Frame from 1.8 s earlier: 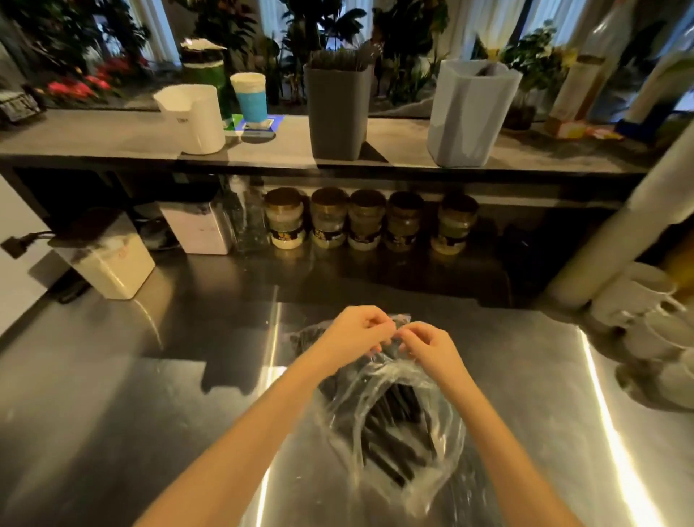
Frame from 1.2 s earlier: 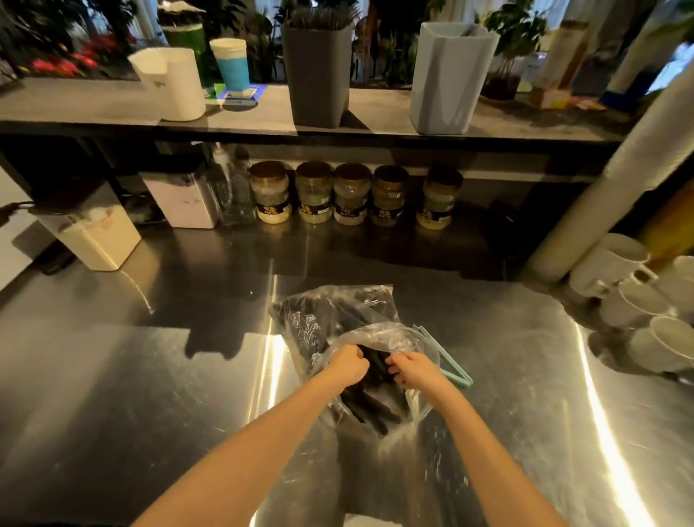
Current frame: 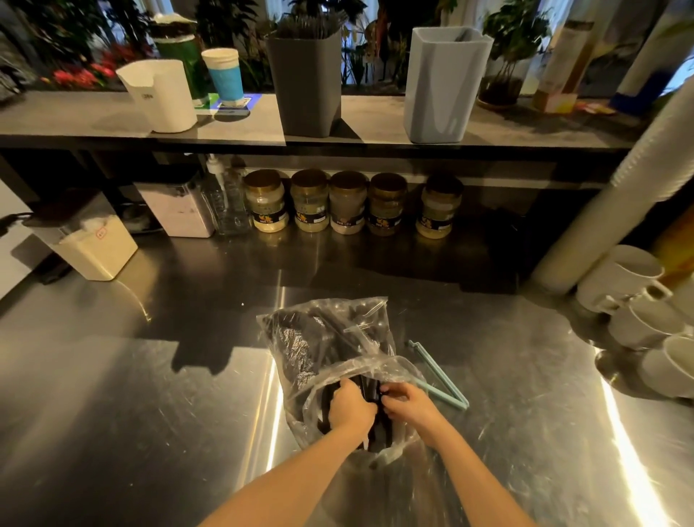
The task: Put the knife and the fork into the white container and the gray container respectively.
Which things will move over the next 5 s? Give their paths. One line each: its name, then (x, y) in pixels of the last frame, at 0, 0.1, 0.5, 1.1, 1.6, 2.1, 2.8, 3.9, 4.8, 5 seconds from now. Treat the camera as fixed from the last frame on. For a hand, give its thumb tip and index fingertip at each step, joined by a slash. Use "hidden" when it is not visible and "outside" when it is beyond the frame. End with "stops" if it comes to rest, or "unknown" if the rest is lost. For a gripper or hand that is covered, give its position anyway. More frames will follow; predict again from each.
bunch of black plastic forks: hidden hidden (355, 416) (345, 425) (353, 446) (348, 453) (347, 442) (359, 340) (327, 344) (299, 330)
bunch of black plastic knives: hidden hidden (359, 416) (347, 428) (353, 451) (345, 460) (353, 447) (364, 340) (341, 351) (340, 354)
left hand: (372, 404)/(351, 391) (372, 403)/(354, 393) (362, 409)/(365, 400) (351, 412)/(357, 416) (369, 439)/(368, 440) (368, 471)/(367, 476) (369, 439)/(363, 460) (307, 313)/(318, 344) (320, 329)/(317, 341) (301, 320)/(308, 320)
right hand: (383, 402)/(381, 393) (383, 405)/(380, 393) (366, 385)/(365, 386) (334, 390)/(335, 409) (335, 417)/(327, 423) (332, 434)/(323, 428) (344, 394)/(336, 398) (338, 321)/(333, 333) (331, 332)/(301, 350) (330, 337)/(310, 346)

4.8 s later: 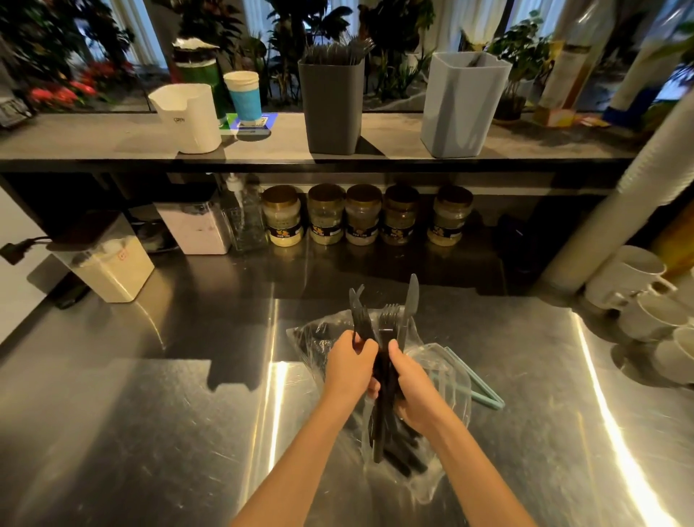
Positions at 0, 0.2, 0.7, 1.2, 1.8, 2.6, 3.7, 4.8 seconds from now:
bunch of black plastic forks: (380, 353) (349, 341) (356, 337) (338, 340) (366, 339) (344, 335) (356, 334) (350, 333)
bunch of black plastic knives: (395, 359) (392, 362) (403, 354) (400, 356) (400, 355) (419, 348) (403, 349) (379, 355)
left hand: (369, 339)/(369, 351) (350, 331)/(357, 331) (380, 325)/(380, 336) (344, 319)/(355, 331) (398, 334)/(388, 332) (352, 314)/(364, 327) (388, 332)/(380, 333) (379, 310)/(377, 320)
right hand: (383, 341)/(356, 360) (381, 346)/(361, 356) (391, 341)/(375, 352) (394, 343)/(379, 348) (377, 353)/(371, 340) (409, 337)/(402, 331) (382, 342)/(368, 355) (363, 355)/(371, 374)

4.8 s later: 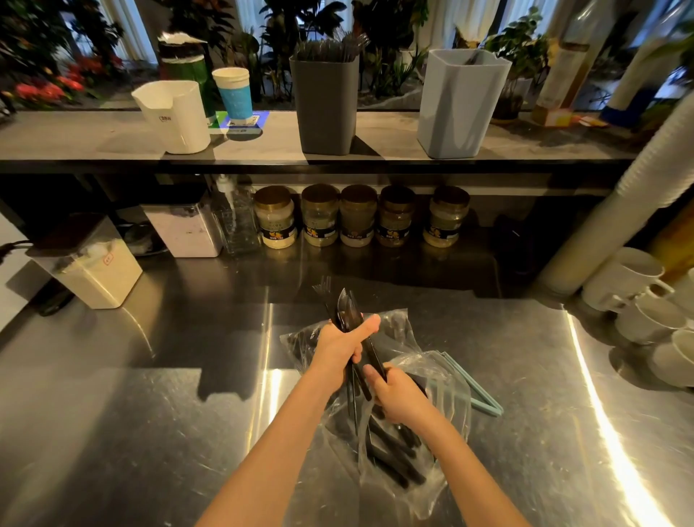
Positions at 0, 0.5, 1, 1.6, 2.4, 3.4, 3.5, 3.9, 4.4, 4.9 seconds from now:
bunch of black plastic forks: (346, 342) (349, 331) (353, 299) (362, 306) (356, 295) (382, 296) (382, 294) (380, 283) (372, 197) (330, 63)
bunch of black plastic knives: (376, 364) (382, 360) (387, 358) (386, 349) (395, 346) (407, 279) (409, 274) (413, 251) (401, 165) (375, 70)
left hand: (376, 318)/(374, 328) (376, 311)/(386, 325) (371, 281)/(372, 281) (382, 283)/(388, 305) (373, 267)/(369, 292) (378, 301)/(380, 293) (377, 303)/(383, 281) (393, 286)/(390, 272) (381, 201)/(385, 193) (342, 56)/(348, 66)
right hand: (360, 365)/(368, 384) (363, 365)/(358, 372) (372, 345)/(358, 361) (387, 337)/(385, 340) (378, 325)/(366, 326) (366, 280)/(368, 275) (369, 277)/(369, 275) (375, 260)/(379, 265) (366, 171)/(368, 175) (340, 111)/(338, 111)

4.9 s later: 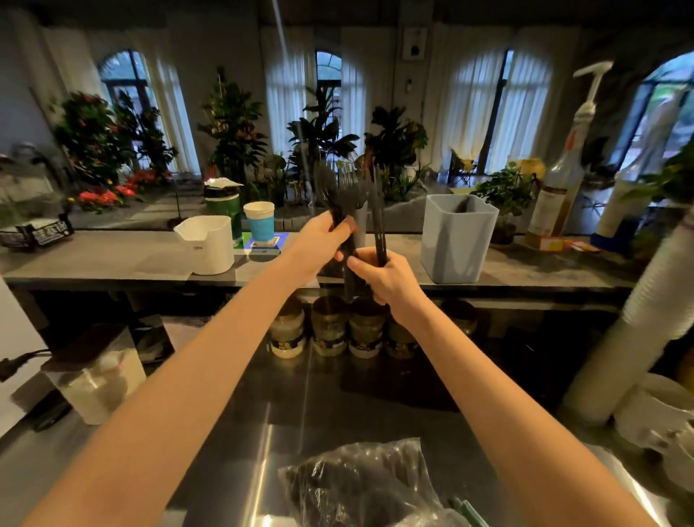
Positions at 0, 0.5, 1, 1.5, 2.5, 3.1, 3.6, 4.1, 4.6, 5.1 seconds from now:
bunch of black plastic forks: (342, 223) (323, 154) (312, 153) (345, 188) (342, 200) stops
bunch of black plastic knives: (380, 228) (370, 176) (364, 179) (377, 163) (365, 160) (372, 177) (444, 190) (476, 151) (469, 191) (469, 207)
left hand: (352, 218)/(357, 224) (330, 152)/(332, 157) (319, 149)/(319, 160) (347, 193)/(340, 192) (333, 186)/(335, 187) (372, 180)/(369, 176) (445, 170)/(444, 175) (472, 133)/(471, 131) (450, 203)/(452, 208) (460, 201)/(442, 188)
right hand: (350, 260)/(347, 258) (356, 198)/(348, 196) (362, 204)/(351, 202) (355, 170)/(360, 169) (354, 179)/(360, 177) (369, 195)/(363, 204) (442, 204)/(436, 207) (477, 159)/(468, 154) (468, 175)/(463, 172) (475, 194)/(471, 190)

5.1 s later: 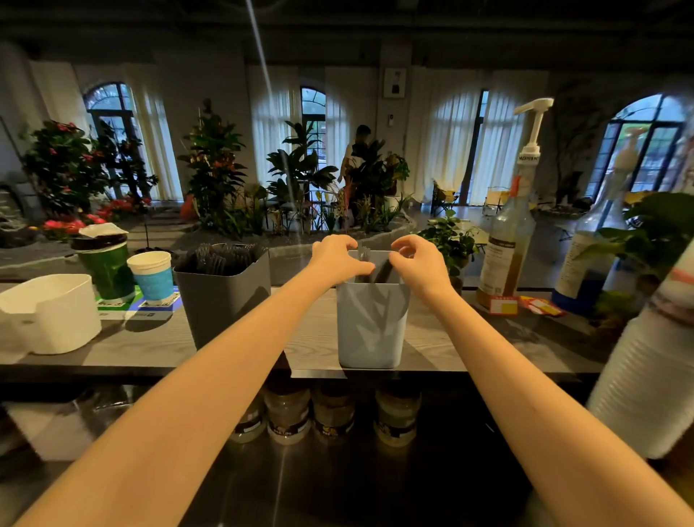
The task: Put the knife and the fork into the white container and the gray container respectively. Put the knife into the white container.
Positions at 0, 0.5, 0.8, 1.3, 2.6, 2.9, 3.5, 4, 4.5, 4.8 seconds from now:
left hand: (373, 263)/(356, 243) (364, 266)/(367, 268) (319, 411)/(331, 414) outside outside outside outside outside outside outside
right hand: (392, 253)/(390, 246) (373, 264)/(368, 276) (330, 414)/(315, 444) outside outside outside outside outside outside outside

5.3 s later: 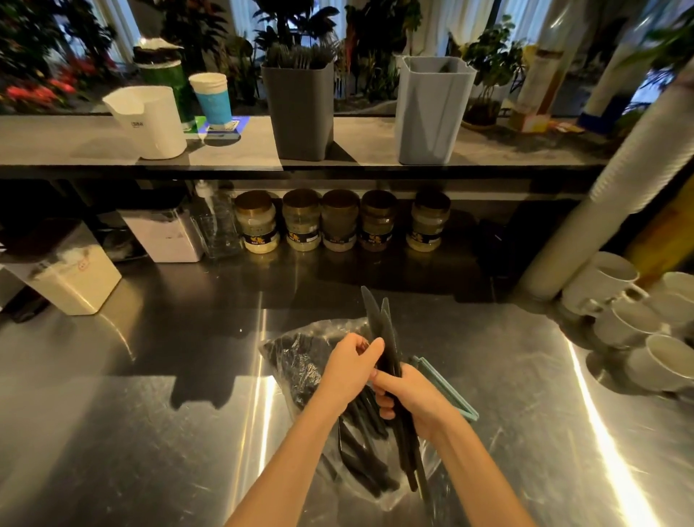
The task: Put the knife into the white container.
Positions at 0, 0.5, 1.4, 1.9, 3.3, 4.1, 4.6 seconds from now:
bunch of black plastic knives and forks: (395, 386) (380, 394) (384, 382) (389, 387) (389, 388) (380, 373) (396, 368)
few black plastic knives: hidden (346, 349) (343, 343) (351, 364) (360, 365) (356, 345) (349, 339)
left hand: (380, 339)/(372, 354) (347, 338)/(341, 332) (347, 331)/(355, 334) (352, 339)/(363, 350) (399, 354)/(386, 358) (374, 322)/(373, 335) (358, 303)/(355, 320)
right hand: (362, 373)/(373, 383) (363, 361)/(354, 383) (371, 354)/(374, 352) (373, 357)/(373, 359) (377, 368)/(377, 363) (366, 367)/(360, 339) (381, 341)/(371, 332)

